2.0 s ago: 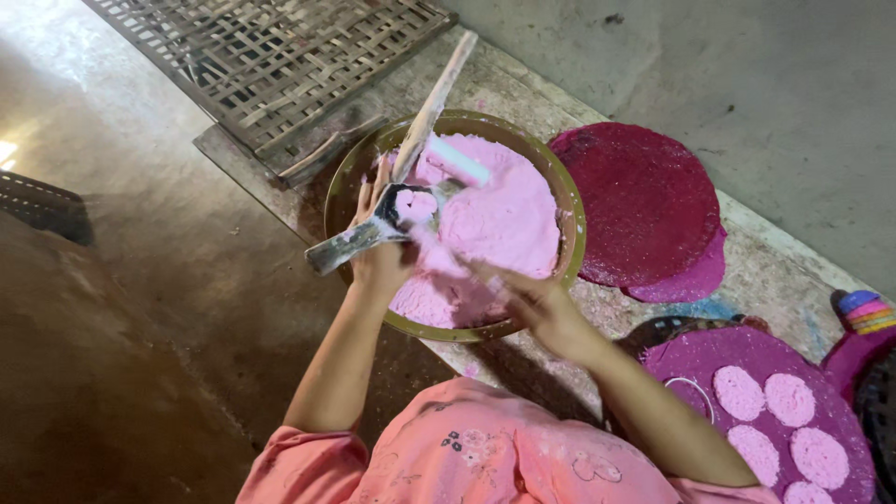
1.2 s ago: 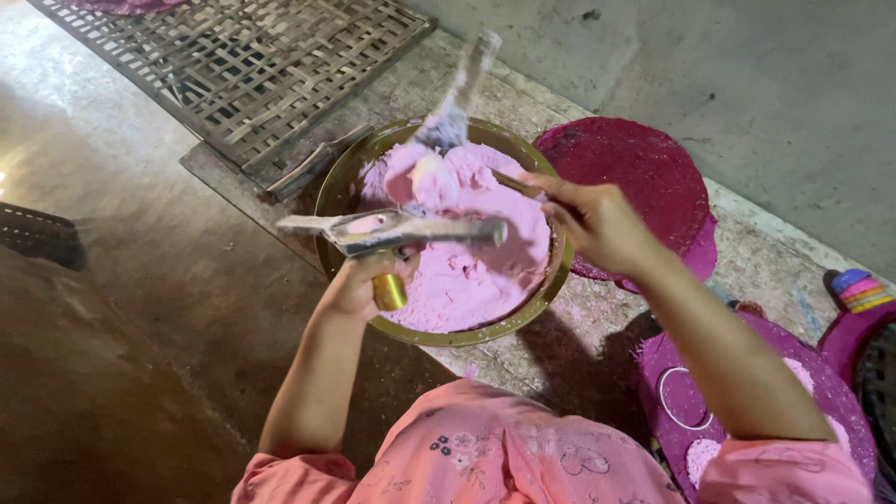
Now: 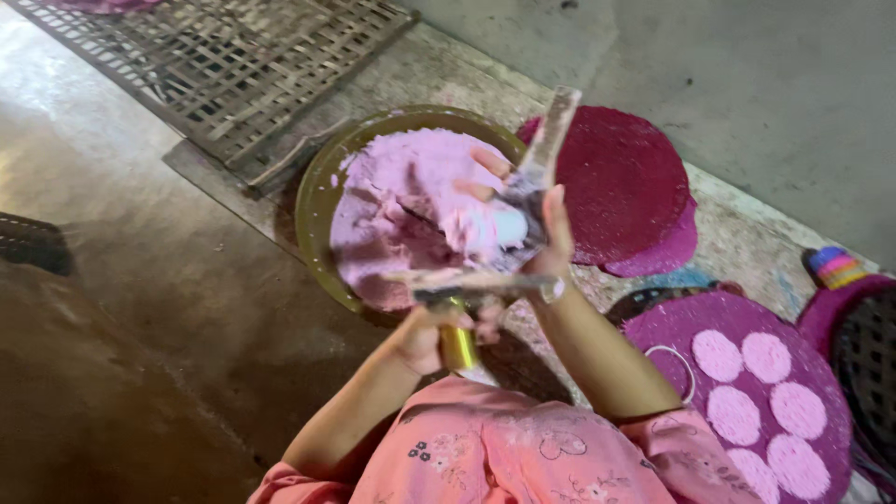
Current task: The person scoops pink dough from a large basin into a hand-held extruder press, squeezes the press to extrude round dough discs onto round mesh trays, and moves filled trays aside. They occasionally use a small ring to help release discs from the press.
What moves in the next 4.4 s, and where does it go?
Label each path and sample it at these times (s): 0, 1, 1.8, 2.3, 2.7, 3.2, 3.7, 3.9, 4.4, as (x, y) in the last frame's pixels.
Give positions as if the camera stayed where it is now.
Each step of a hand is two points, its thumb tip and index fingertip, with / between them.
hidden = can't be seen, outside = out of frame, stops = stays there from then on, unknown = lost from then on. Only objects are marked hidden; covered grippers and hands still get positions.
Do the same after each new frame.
metal dough press with brass barrel: (483, 273) (785, 367) (744, 356) (753, 359) (726, 348) (739, 353) (809, 384) outside outside
small white ring: (668, 375) (668, 375) (668, 375) (668, 375) (668, 375) (668, 375) (668, 375) (680, 383) (689, 330)
left hand: (468, 319)/(482, 289) (727, 392)/(812, 322) (662, 250)/(682, 254) (670, 264)/(693, 268) (662, 246)/(678, 254) (674, 252)/(689, 261) (695, 316)/(694, 297) (664, 416)/(696, 342) (669, 359)/(689, 280)
right hand: (568, 196)/(501, 154) outside/(760, 420) (815, 400)/(750, 419) (813, 398)/(787, 447) (775, 392)/(744, 431) (792, 396)/(761, 435) (885, 475)/(801, 425) outside/(885, 470) outside

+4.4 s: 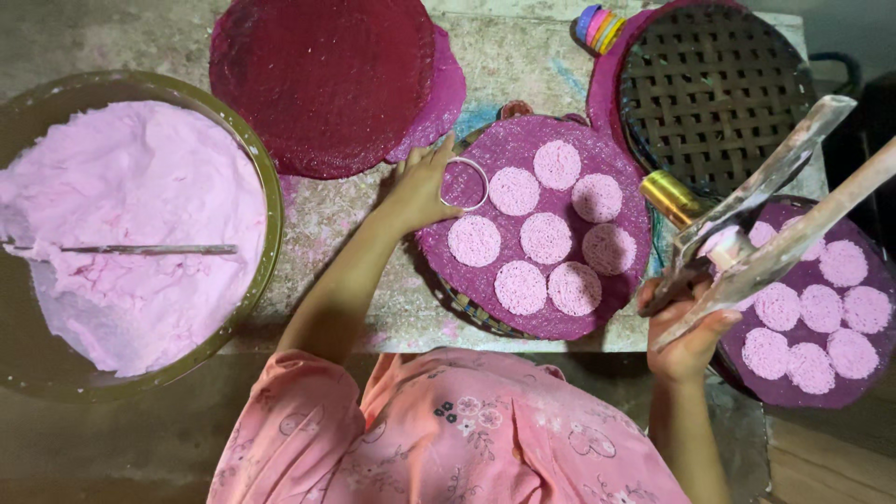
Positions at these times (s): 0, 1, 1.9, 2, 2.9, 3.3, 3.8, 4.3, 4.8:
metal dough press with brass barrel: (728, 249) (498, 217) (464, 181) (457, 187) (457, 177) (553, 113) (335, 125) (291, 161) (291, 161)
small white ring: (463, 183) (453, 231) (453, 231) (453, 231) (453, 231) (455, 230) (332, 279) (317, 292) (324, 294)
woven tray with magenta mesh and dough discs: (536, 227) (536, 227) (536, 227) (536, 227) (536, 227) (536, 227) (536, 227) (536, 227) (514, 243)
left hand: (462, 220)/(443, 132) (360, 127)/(418, 128) (342, 116)/(372, 138) (332, 119)/(364, 142) (340, 98)/(381, 110) (465, 263)/(454, 179) (353, 302)/(311, 237) (366, 296)/(363, 258) (409, 267)/(409, 238)
right hand: (736, 323)/(693, 288) (554, 222)/(534, 258) (501, 192)/(511, 201) (493, 198)/(500, 207) (499, 190)/(511, 212) (589, 165)/(554, 176) (353, 171)/(375, 149) (540, 160)/(557, 138) (623, 255)/(631, 233)

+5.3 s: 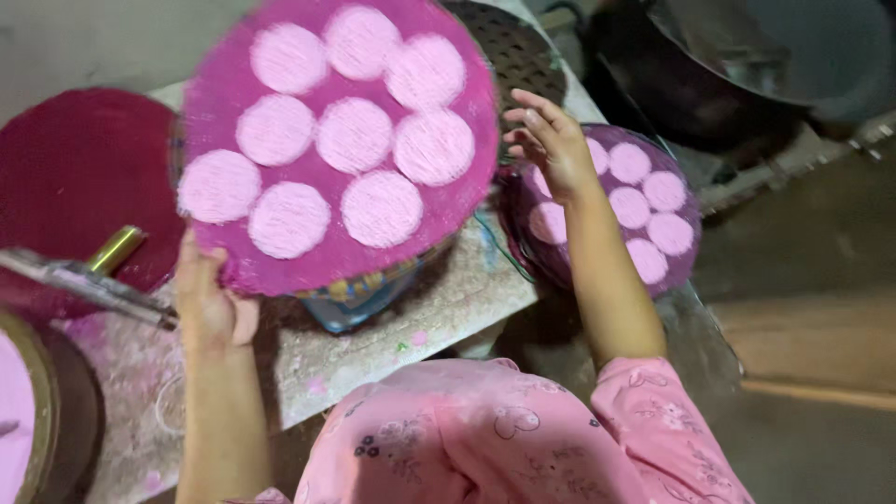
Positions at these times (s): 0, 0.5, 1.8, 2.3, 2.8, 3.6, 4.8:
woven tray with magenta mesh and dough discs: (336, 147) (30, 177) (351, 105) (467, 137) (576, 189) (597, 207) (636, 201)
dark woven bamboo tray: (518, 70) (518, 70) (518, 70) (518, 70) (518, 70) (518, 70) (481, 61)
small dark purple spacer cup: hidden (356, 156) (541, 260) (542, 262) hidden hidden hidden
left hand: (223, 253)/(209, 205) (45, 357)/outside (259, 209)/(241, 171) (364, 200)/(355, 155) (477, 203)/(473, 169) (510, 196)/(505, 166) (212, 288)/(192, 265)
right hand: (525, 120)/(515, 102) (353, 171)/(340, 119) (539, 272)/(549, 229) (655, 198)/(703, 180) (679, 255)/(684, 237) (700, 261)/(714, 250) (463, 75)/(457, 63)

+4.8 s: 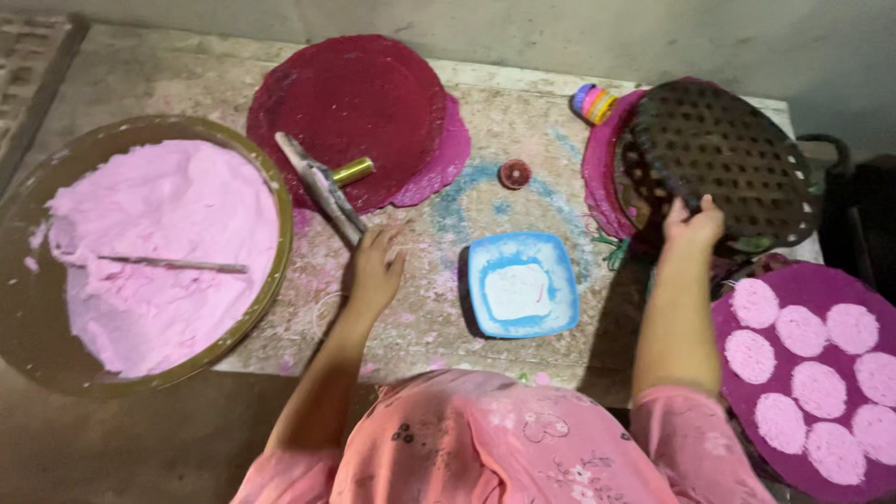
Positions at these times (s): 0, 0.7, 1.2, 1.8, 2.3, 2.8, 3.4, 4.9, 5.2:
metal dough press with brass barrel: (323, 188) (323, 188) (323, 188) (323, 188) (323, 188) (323, 188) (362, 204) (41, 401) (96, 324)
thin dough scooping stick: (174, 263) (174, 263) (174, 263) (174, 263) (174, 263) (174, 263) (174, 263) (174, 263) (149, 259)
small white ring: (336, 316) (336, 316) (336, 316) (336, 316) (336, 316) (330, 320) (364, 315) (496, 292) (496, 292)
dark woven bamboo tray: (722, 165) (562, 271) (518, 277) (517, 269) stops
dark red round mesh sheet: (347, 120) (347, 116) (410, 111) (540, 277) (533, 277) (527, 255) stops
left hand: (404, 249)/(401, 223) (357, 139)/(358, 144) (415, 50)/(422, 29) (438, 201)/(439, 199) (454, 215)/(450, 208) (328, 313)/(323, 295) (337, 319)/(329, 314) (22, 445)/(87, 371) (101, 355)/(132, 336)
right hand: (716, 177)/(716, 164) (608, 372)/(626, 350) (587, 359)/(590, 354) (659, 322)/(635, 298) (631, 289)/(645, 273) (390, 255)/(391, 225) (382, 237)/(388, 226) (306, 317)/(270, 286) (109, 210)/(51, 193)

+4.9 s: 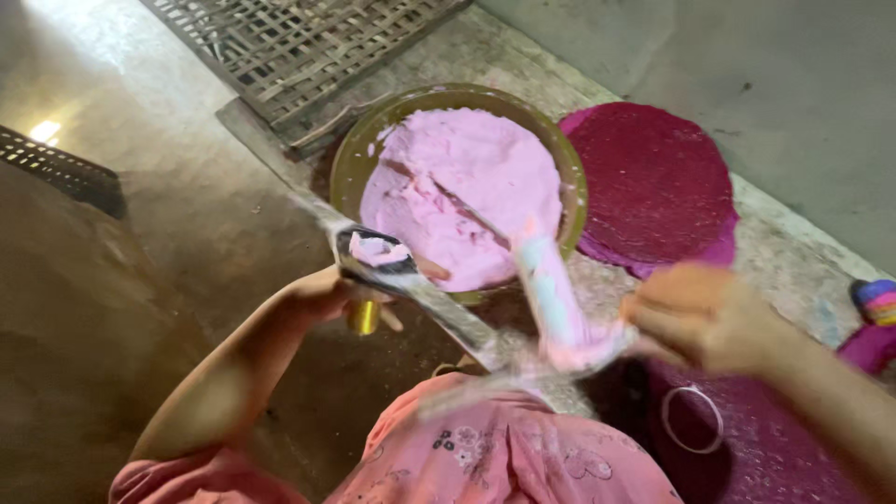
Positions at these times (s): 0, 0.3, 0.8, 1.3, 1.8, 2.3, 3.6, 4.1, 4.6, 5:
metal dough press with brass barrel: (399, 273) (402, 227) (335, 193) (336, 188) (393, 187) (405, 180) (418, 199) (398, 196) (412, 201) (425, 202)
thin dough scooping stick: (469, 209) (456, 198) (435, 181) (441, 238) (518, 193) (500, 187) (502, 199) (497, 186) (483, 194) (461, 201)
left hand: (393, 300)/(433, 271) (412, 257)/(424, 255) (363, 195)/(356, 184) (364, 191)/(349, 169) (428, 205)/(409, 174) (427, 199)/(422, 163) (438, 200)/(434, 179) (433, 215)/(431, 163) (441, 215)/(435, 186) (443, 214)/(438, 179)
right hand: (630, 349)/(630, 309) (525, 172)/(514, 142) (474, 197)/(450, 177) (480, 253)/(439, 241) (551, 202)/(526, 186) (541, 211)/(522, 188) (516, 202)/(518, 205) (558, 205)/(528, 187) (526, 218)/(506, 199) (486, 219)/(479, 206)

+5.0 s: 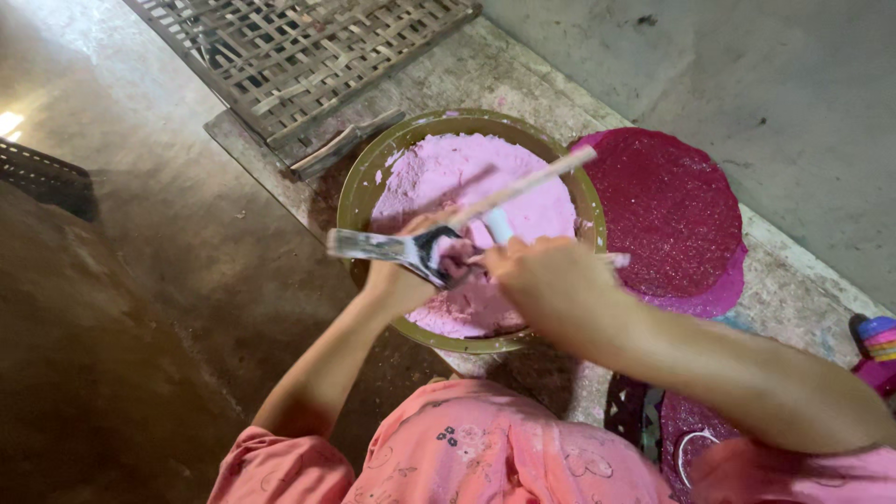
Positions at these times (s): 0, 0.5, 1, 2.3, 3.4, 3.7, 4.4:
metal dough press with brass barrel: (442, 249) (435, 236) (400, 192) (400, 168) (795, 492) outside (776, 482)
thin dough scooping stick: (487, 259) (477, 249) (455, 259) (485, 212) (413, 233) stops
left hand: (459, 257)/(455, 222) (447, 244)/(442, 201) (412, 208)/(398, 167) (408, 207)/(410, 193) outside/(798, 482) outside/(865, 490) (706, 344)/(728, 355)
right hand: (513, 277)/(505, 262) (513, 265)/(499, 244) (491, 288)/(471, 251) (497, 229)/(482, 199) outside outside outside

